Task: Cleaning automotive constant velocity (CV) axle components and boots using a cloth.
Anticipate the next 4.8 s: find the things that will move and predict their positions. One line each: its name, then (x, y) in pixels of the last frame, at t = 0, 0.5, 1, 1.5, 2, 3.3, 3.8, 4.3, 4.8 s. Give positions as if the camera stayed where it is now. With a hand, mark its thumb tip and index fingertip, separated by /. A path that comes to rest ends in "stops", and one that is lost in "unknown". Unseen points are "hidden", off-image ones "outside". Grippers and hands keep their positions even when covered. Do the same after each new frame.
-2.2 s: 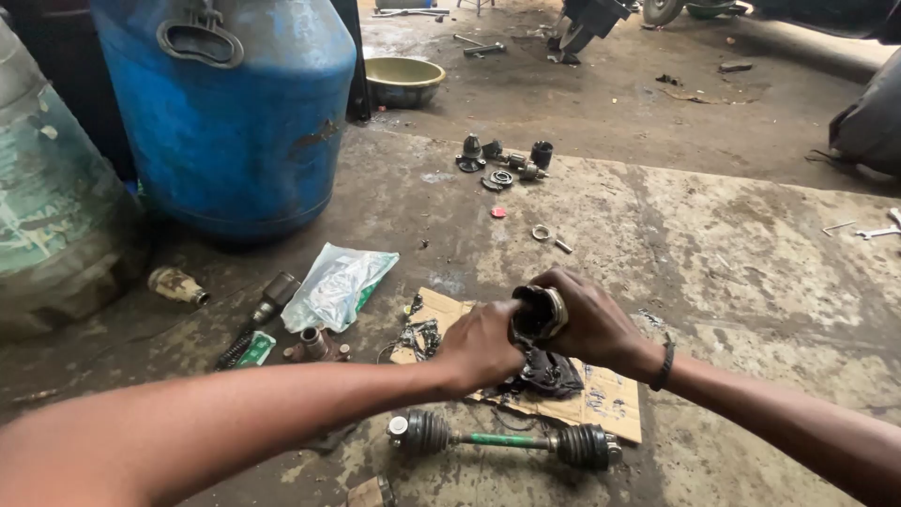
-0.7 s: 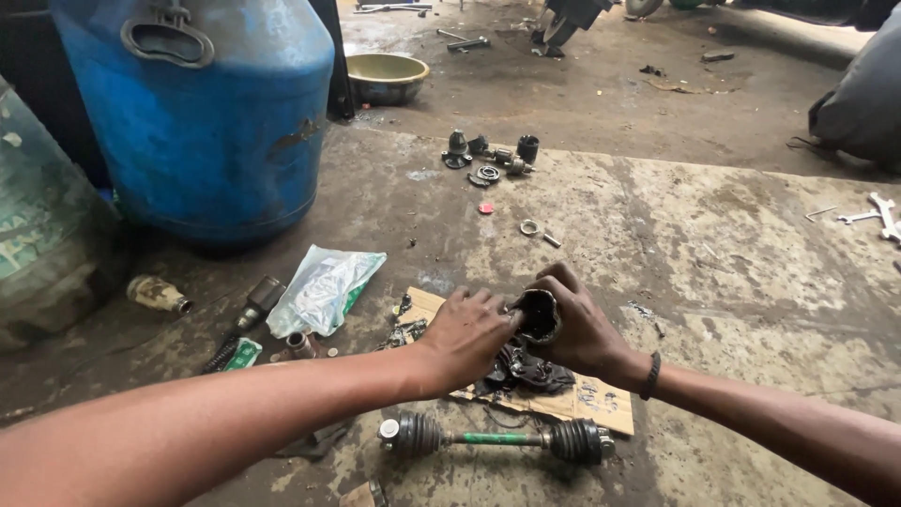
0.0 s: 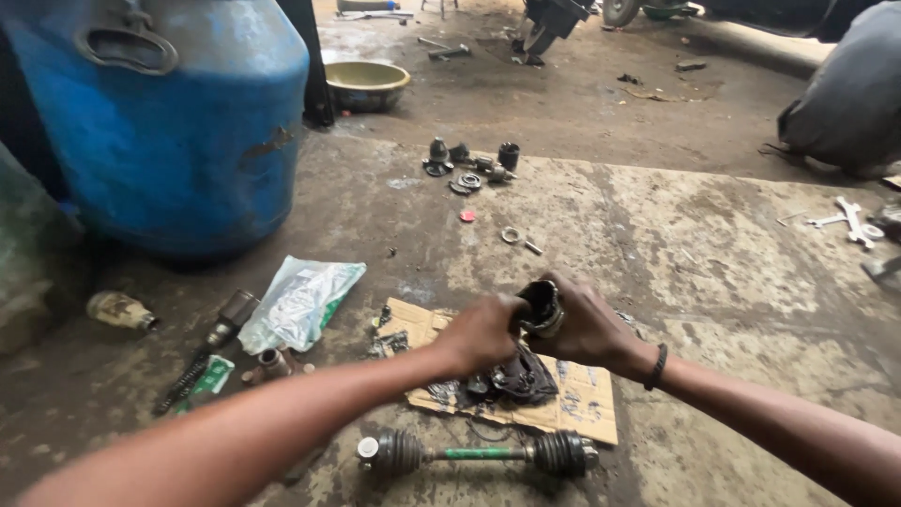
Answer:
metal CV joint housing with splined shaft: (541, 307) (547, 322) (544, 308) (565, 282) (581, 318) (595, 340) (595, 337) (585, 301) (554, 339)
left hand: (507, 338)/(532, 313) (495, 338)/(529, 330) (511, 343)/(528, 307) (535, 351)/(531, 291) (471, 395)/(479, 378) (468, 365)/(474, 320) (461, 387)/(478, 362) (576, 365)/(504, 282) (552, 356)/(489, 279)
right hand: (524, 343)/(533, 297) (533, 364)/(537, 312) (529, 329)/(543, 288) (535, 315)/(555, 272) (559, 352)/(574, 308) (582, 376)/(588, 332) (585, 373)/(588, 328) (550, 331)/(577, 299) (533, 388)/(526, 314)

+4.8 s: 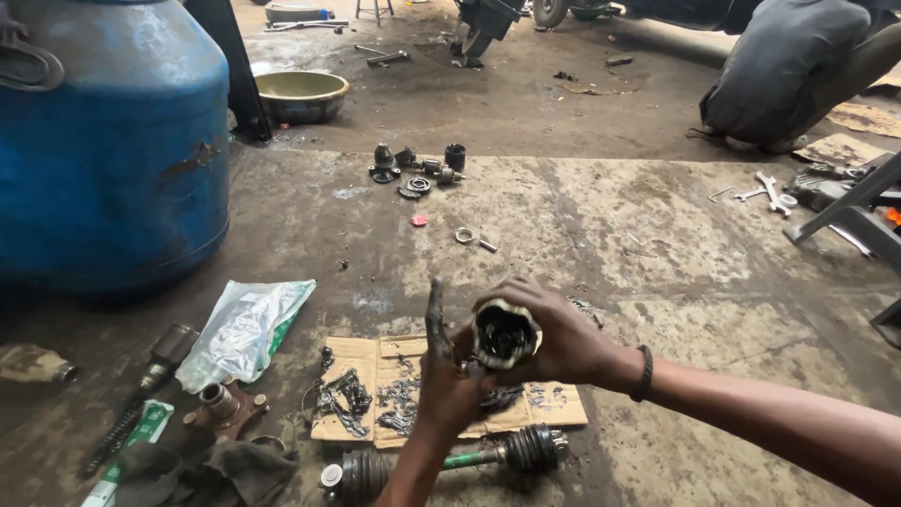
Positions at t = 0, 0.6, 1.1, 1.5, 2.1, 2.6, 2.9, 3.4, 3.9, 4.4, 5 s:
metal CV joint housing with splined shaft: (505, 334) (514, 341) (508, 342) (519, 352) (508, 339) (506, 348) (508, 348) (510, 344) (519, 334) (555, 332) (560, 343)
left hand: (506, 351)/(436, 280) (454, 361)/(446, 316) (467, 333)/(483, 331) (495, 369)/(508, 360) (488, 361)/(491, 354) (532, 379)/(532, 386) (555, 386)/(534, 363) (558, 376)/(559, 373) (523, 361)/(524, 367) (525, 377)/(489, 340) (494, 389)/(487, 387)
right hand: (490, 386)/(475, 311) (507, 376)/(496, 318) (510, 366)/(498, 323) (518, 376)/(499, 326) (506, 352)/(496, 305) (504, 341)/(492, 316) (504, 339)/(491, 319) (508, 338)/(496, 315) (514, 330)/(510, 312) (564, 328)/(548, 311) (574, 346)/(549, 314)

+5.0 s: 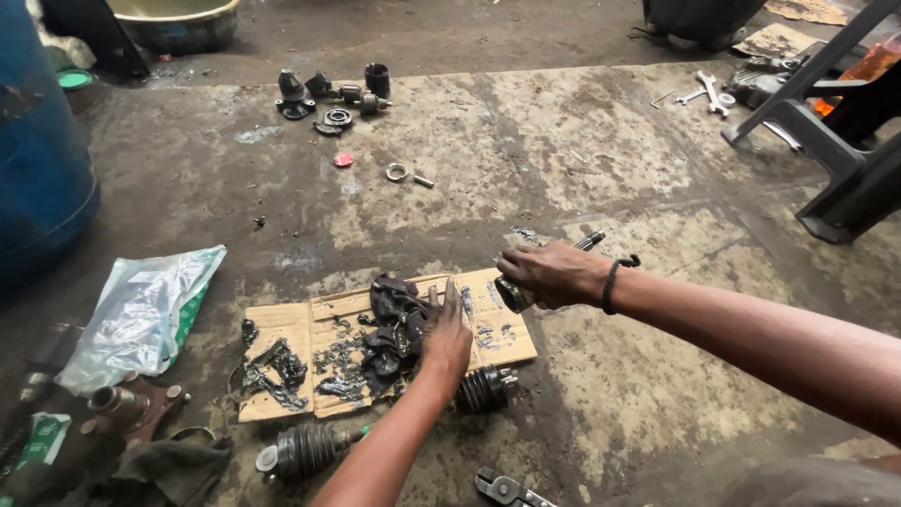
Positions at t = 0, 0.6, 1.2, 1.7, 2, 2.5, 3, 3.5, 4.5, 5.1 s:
metal CV joint housing with splined shaft: (518, 290) (507, 280) (498, 284) (488, 293) (489, 294) (481, 297) (477, 280) (474, 267) (489, 294) (487, 290)
left hand: (453, 344)/(446, 342) (431, 313)/(432, 292) (409, 344)/(416, 302) (436, 340)/(486, 288) (446, 297)/(467, 296) (447, 323)/(460, 295) (473, 332)/(461, 292) (481, 304)/(477, 281) (463, 313)/(467, 315) (484, 337)/(486, 314)
right hand: (533, 292)/(504, 260) (528, 282)/(503, 253) (502, 317)/(479, 270) (493, 322)/(464, 279) (497, 323)/(461, 275) (486, 322)/(457, 274) (479, 306)/(459, 258) (466, 300)/(458, 256) (486, 318)/(470, 267) (489, 310)/(472, 260)

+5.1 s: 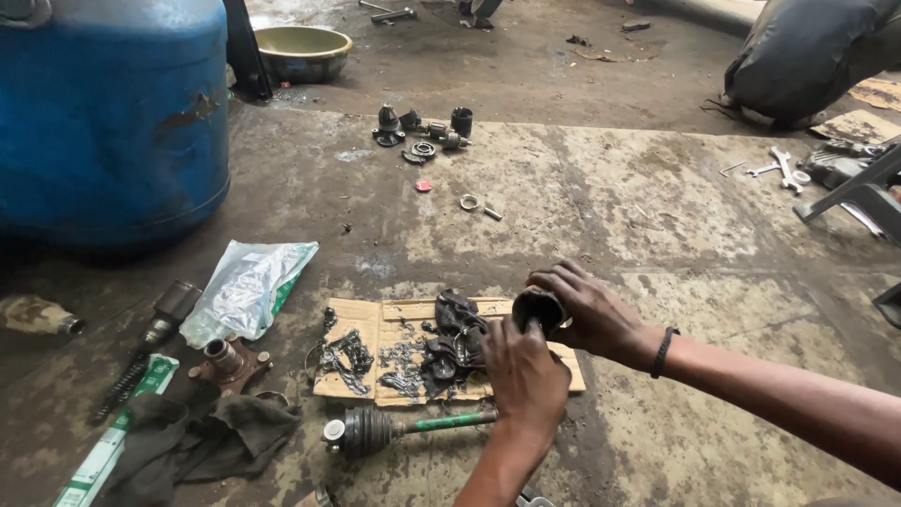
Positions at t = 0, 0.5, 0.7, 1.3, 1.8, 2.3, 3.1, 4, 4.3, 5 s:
metal CV joint housing with splined shaft: (539, 311) (544, 310) (554, 320) (561, 315) (558, 314) (545, 314) (530, 318) (517, 306) (513, 305) (558, 305)
left hand: (532, 352)/(536, 332) (538, 350)/(524, 334) (502, 345)/(493, 326) (483, 376)/(478, 381) (521, 359)/(551, 318) (506, 308)/(499, 308) (507, 311)/(501, 320) (550, 350)/(532, 317) (534, 318)/(535, 324) (543, 325)/(522, 332)
right hand: (539, 330)/(530, 282) (548, 320)/(538, 278) (568, 324)/(545, 293) (572, 337)/(559, 297) (556, 345)/(543, 300) (549, 341)/(532, 298) (539, 342)/(513, 298) (523, 300)/(519, 282) (529, 308)/(514, 284) (574, 312)/(563, 288)

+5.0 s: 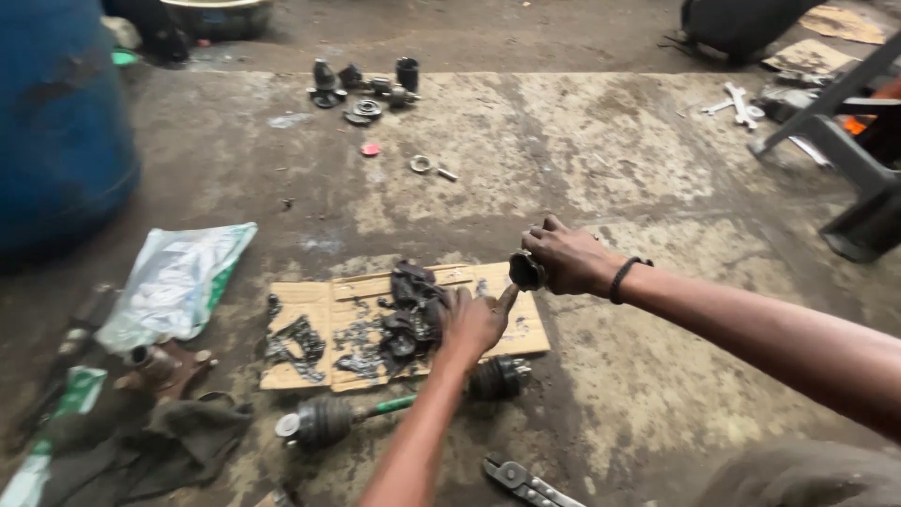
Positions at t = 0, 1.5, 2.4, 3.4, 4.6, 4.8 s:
metal CV joint housing with splined shaft: (531, 269) (570, 258) (539, 265) (522, 268) (553, 291) (554, 301)
left hand: (516, 292)/(496, 299) (523, 289)/(503, 315) (497, 290)/(504, 293) (558, 294)/(549, 272) (449, 342)/(439, 331) (459, 339)/(452, 335)
right hand: (547, 274)/(534, 250) (580, 283)/(560, 256) (540, 287)/(523, 250) (536, 267)/(523, 245) (570, 296)/(555, 277) (569, 309)/(553, 289)

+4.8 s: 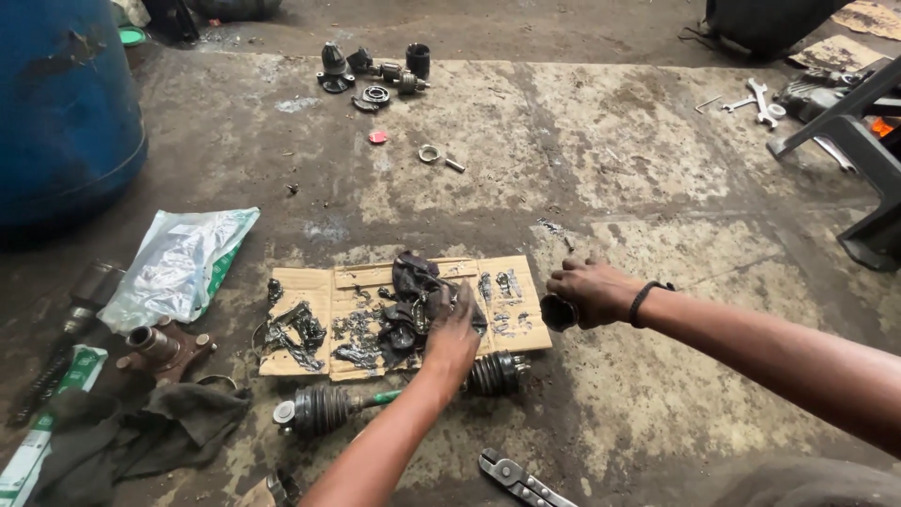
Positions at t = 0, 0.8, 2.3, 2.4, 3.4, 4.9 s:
metal CV joint housing with splined shaft: (560, 310) (575, 340) (585, 351) (582, 344) (600, 342) hidden
dark olive cloth: (145, 430) (145, 430) (194, 366) (193, 358) (192, 370) (393, 169)
left hand: (460, 345)/(453, 340) (275, 315)/(266, 285) (146, 325)/(102, 255) (141, 315)/(102, 243) (172, 309)/(136, 216) (381, 70)/(416, 94)
right hand: (576, 319)/(559, 297) (598, 365)/(570, 349) (617, 368)/(599, 340) (613, 373)/(587, 328) (622, 322)/(604, 282) (426, 113)/(387, 92)

